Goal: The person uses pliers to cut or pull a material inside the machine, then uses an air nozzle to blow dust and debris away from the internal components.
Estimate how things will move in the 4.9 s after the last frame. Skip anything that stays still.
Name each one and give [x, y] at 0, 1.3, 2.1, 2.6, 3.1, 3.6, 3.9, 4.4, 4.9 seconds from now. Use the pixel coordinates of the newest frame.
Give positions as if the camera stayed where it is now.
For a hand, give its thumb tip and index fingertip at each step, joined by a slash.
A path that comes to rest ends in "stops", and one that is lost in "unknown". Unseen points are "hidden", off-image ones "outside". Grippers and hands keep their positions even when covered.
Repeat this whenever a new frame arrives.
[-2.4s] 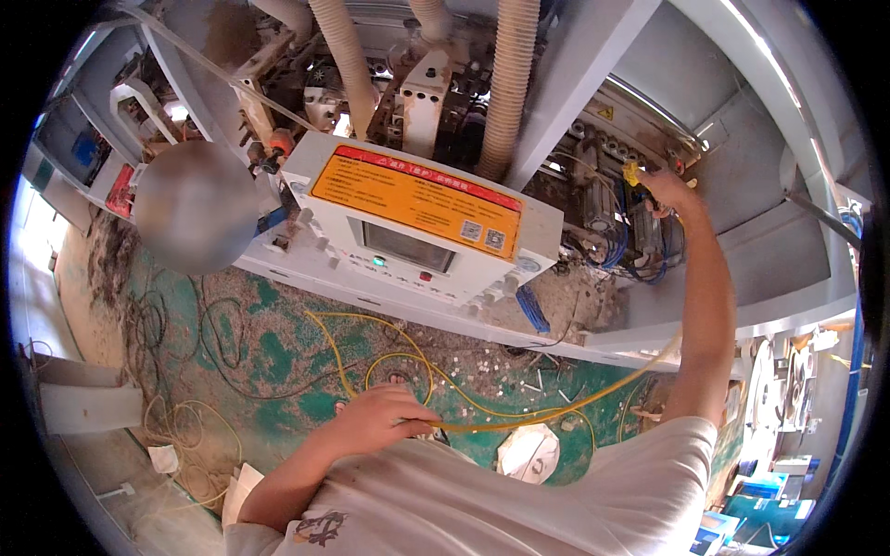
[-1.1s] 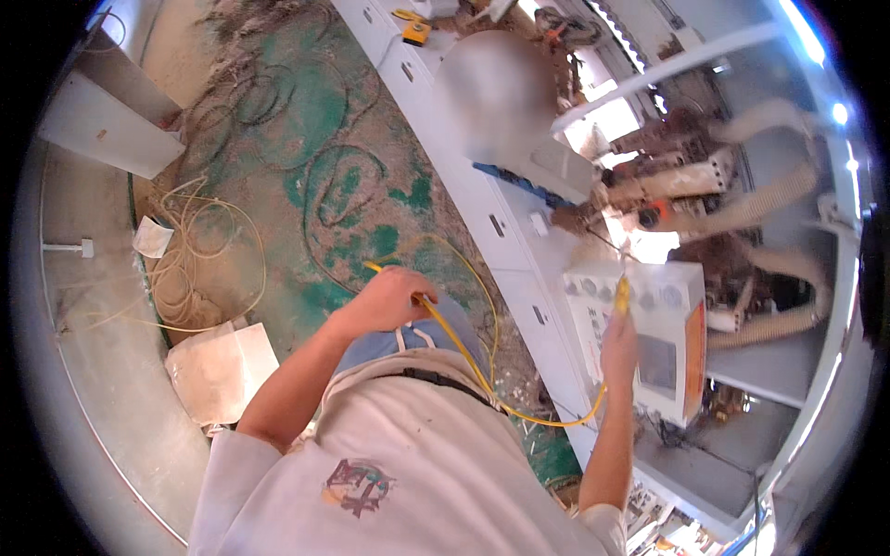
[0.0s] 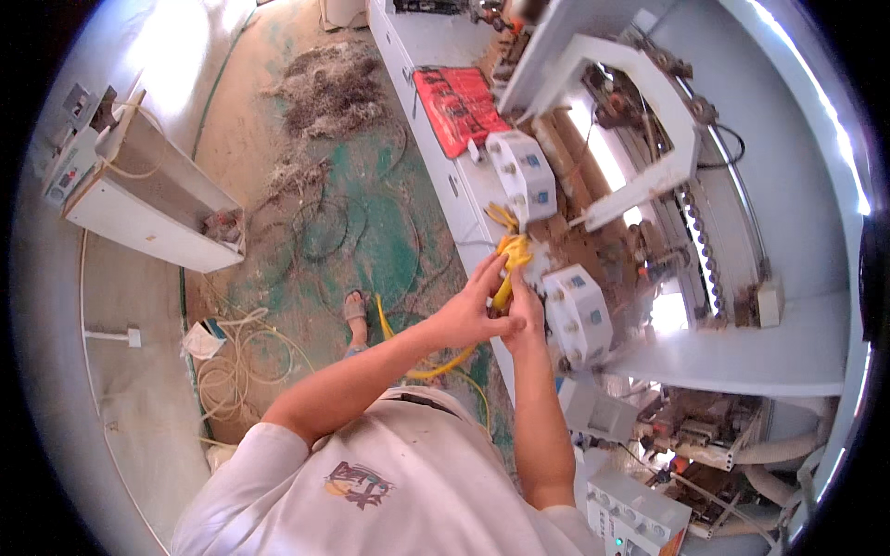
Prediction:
yellow air blow gun: [513, 256] [371, 61] [360, 53] [367, 53] [375, 55] [376, 54] [376, 48] [338, 57] [331, 59]
yellow air hose: [434, 373] [300, 59] hidden hidden hidden hidden hidden hidden hidden
clump of pale shavings: hidden hidden hidden hidden hidden hidden [500, 83] [392, 15] hidden
left hand: [513, 317]/[508, 265] [365, 64]/[361, 65] [360, 54]/[355, 54] [367, 54]/[362, 58] [375, 54]/[370, 59] [375, 54]/[372, 57] [372, 49]/[369, 51] [338, 58]/[334, 62] [333, 59]/[328, 64]
right hand: [532, 268]/[512, 267] [452, 95]/[445, 97] [573, 55]/[574, 60] [590, 66]/[589, 71] [593, 74]/[590, 78] [585, 84]/[579, 85] [515, 81]/[510, 79] [396, 12]/[407, 18] [546, 30]/[555, 41]

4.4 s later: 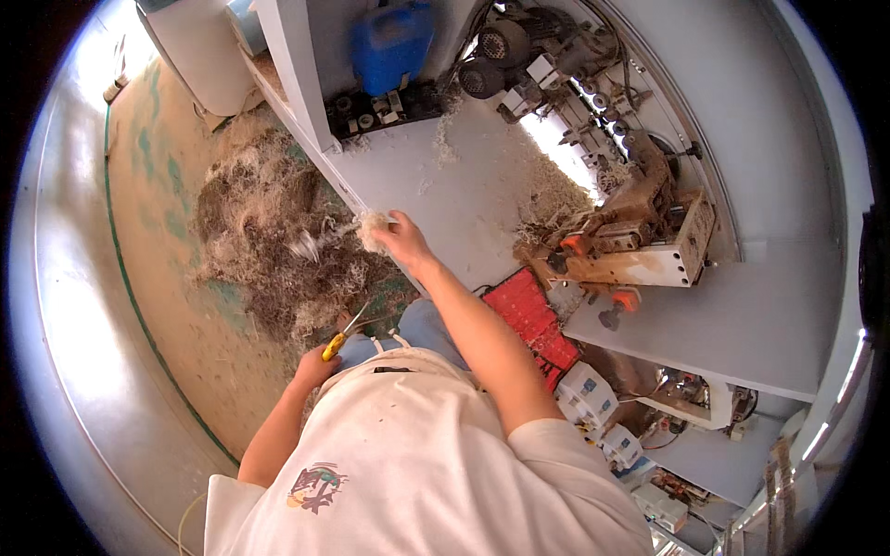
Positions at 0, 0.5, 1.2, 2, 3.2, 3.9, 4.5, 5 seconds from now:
yellow air blow gun: [334, 346] [322, 348] [341, 328] stops
left hand: [341, 359]/[332, 353] [333, 358]/[325, 357] [351, 336]/[343, 339] stops
right hand: [380, 231]/[396, 215] [606, 168]/[615, 182] [507, 199]/[510, 198] [608, 171]/[622, 179] [604, 168]/[617, 180] [601, 158]/[615, 166] [610, 173]/[620, 189] [563, 164]/[568, 162]

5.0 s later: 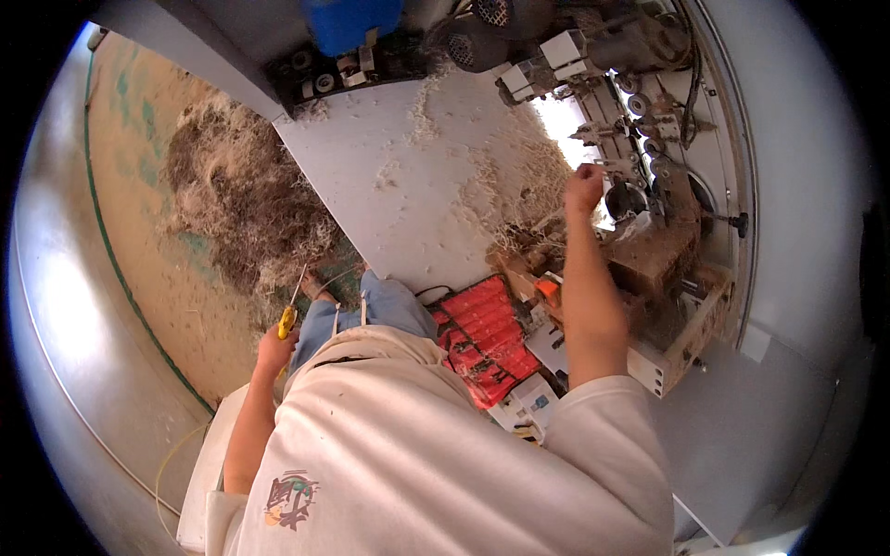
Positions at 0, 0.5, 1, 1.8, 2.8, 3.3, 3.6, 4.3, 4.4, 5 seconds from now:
yellow air blow gun: [286, 321] [393, 222] [275, 281] [285, 363] [285, 352] [249, 322] [324, 270] [425, 337] [460, 359] [497, 446]
yellow air hose: hidden [337, 312] [303, 320] [329, 318] [318, 316] [298, 333] [283, 346] [352, 380] [357, 383] [419, 465]
pile of pale shavings: [535, 181] [535, 181] [535, 181] [504, 165] [261, 195] [261, 195] hidden hidden hidden hidden
left hand: [297, 330]/[293, 332] [383, 269]/[386, 228] [279, 300]/[269, 289] [292, 376]/[287, 375] [290, 367]/[285, 369] [266, 340]/[261, 331] [320, 320]/[328, 288] [301, 377]/[302, 364] [309, 381]/[309, 367] [391, 471]/[382, 455]
right hand: [577, 168]/[584, 166] [370, 241]/[379, 225] [502, 190]/[520, 194] [522, 153]/[545, 149] [461, 214]/[481, 205] [251, 235]/[257, 215] [314, 275]/[320, 266] [420, 338]/[428, 334] [450, 354]/[451, 348] [496, 447]/[495, 437]

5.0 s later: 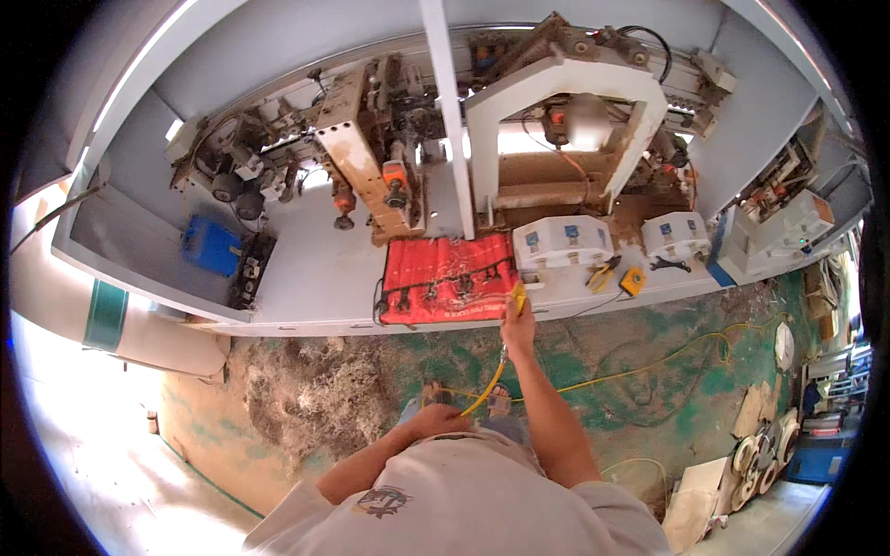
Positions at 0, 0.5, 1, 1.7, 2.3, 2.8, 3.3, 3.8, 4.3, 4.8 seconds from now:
yellow air blow gun: [519, 297] [521, 298] [438, 210] [419, 163] [428, 143] [425, 142] [425, 128] [426, 140] [436, 117] [434, 107]
yellow air hose: [487, 392] [516, 380] [433, 312] [414, 252] [408, 260] [421, 260] [426, 255] [422, 258] [465, 252] [480, 249]
left hand: [467, 422]/[459, 421] [504, 393]/[509, 386] [437, 363]/[442, 346] [413, 305]/[407, 293] [396, 364]/[394, 354] [378, 439]/[377, 440] [373, 420]/[375, 419] [383, 442]/[385, 444] [384, 417]/[386, 417] [400, 432]/[405, 431]
right hand: [508, 297]/[509, 296] [514, 312]/[511, 309] [437, 218]/[432, 219] [409, 180]/[407, 171] [415, 147]/[415, 148] [423, 146]/[425, 148] [416, 145]/[424, 144] [417, 154]/[426, 156] [424, 141]/[432, 138] [438, 123]/[442, 121]

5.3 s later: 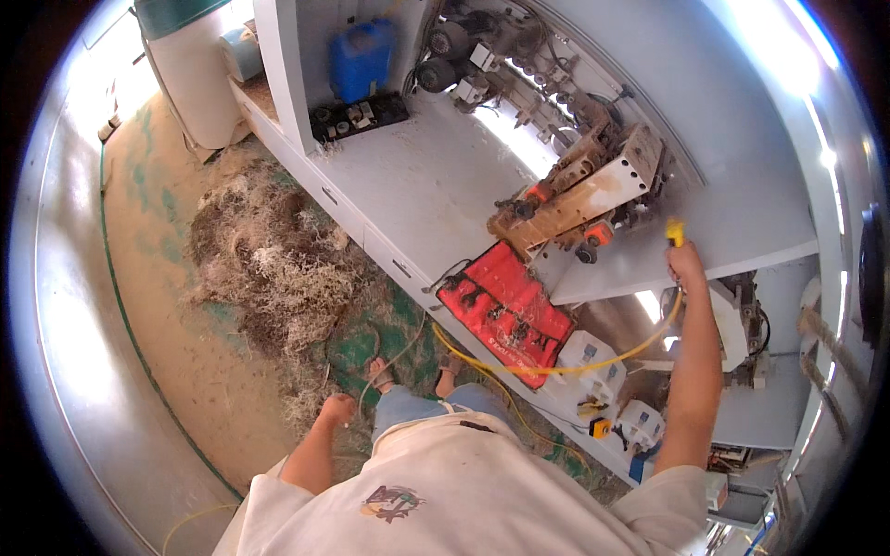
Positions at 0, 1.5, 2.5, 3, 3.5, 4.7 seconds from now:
yellow air blow gun: [674, 232] [614, 113] [522, 451] [604, 499] [619, 527] [661, 483]
yellow air hose: [577, 370] [577, 360] [502, 422] [543, 534] [576, 542] [609, 510]
left hand: [356, 401]/[356, 400] [372, 429]/[370, 430] [486, 301]/[488, 308] [574, 486]/[579, 471] [600, 542]/[606, 529] [655, 486]/[657, 479]
right hand: [671, 257]/[671, 256] [620, 159]/[622, 140] [519, 466]/[526, 454] [591, 502]/[593, 501] [619, 548]/[612, 534] outside/[595, 553]

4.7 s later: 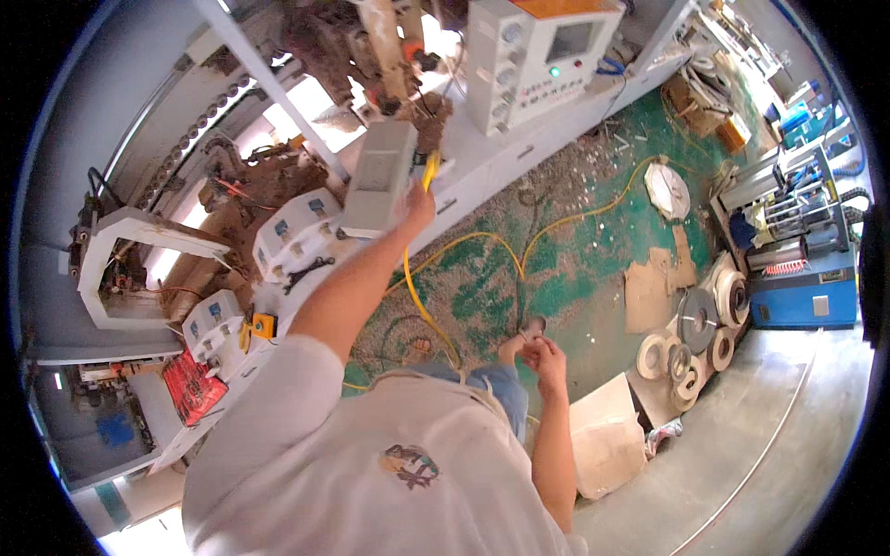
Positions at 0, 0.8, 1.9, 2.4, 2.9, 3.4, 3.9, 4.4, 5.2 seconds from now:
yellow air blow gun: [430, 171] [448, 153] outside outside [710, 70] [675, 64] [623, 41] [616, 40] hidden
yellow air hose: [420, 309] [532, 239] [728, 75] [716, 52] [696, 98] [696, 95] [678, 89] [656, 63] [656, 63]
small round container: hidden hidden hidden hidden hidden hidden hidden [638, 52] [669, 65]
left hand: [428, 189]/[415, 183] [477, 164]/[468, 169] [751, 135]/[744, 135] [730, 110]/[725, 113] [700, 110]/[694, 110] [694, 88]/[688, 88] [690, 131]/[684, 137] [694, 129]/[689, 134] [647, 127]/[641, 133]
right hand: [541, 339]/[535, 338] [656, 371]/[650, 371] outside/[670, 1] outside [708, 71]/[704, 74] [684, 69]/[676, 68] [637, 46]/[632, 45] [640, 53]/[639, 52] [670, 65]/[667, 64]

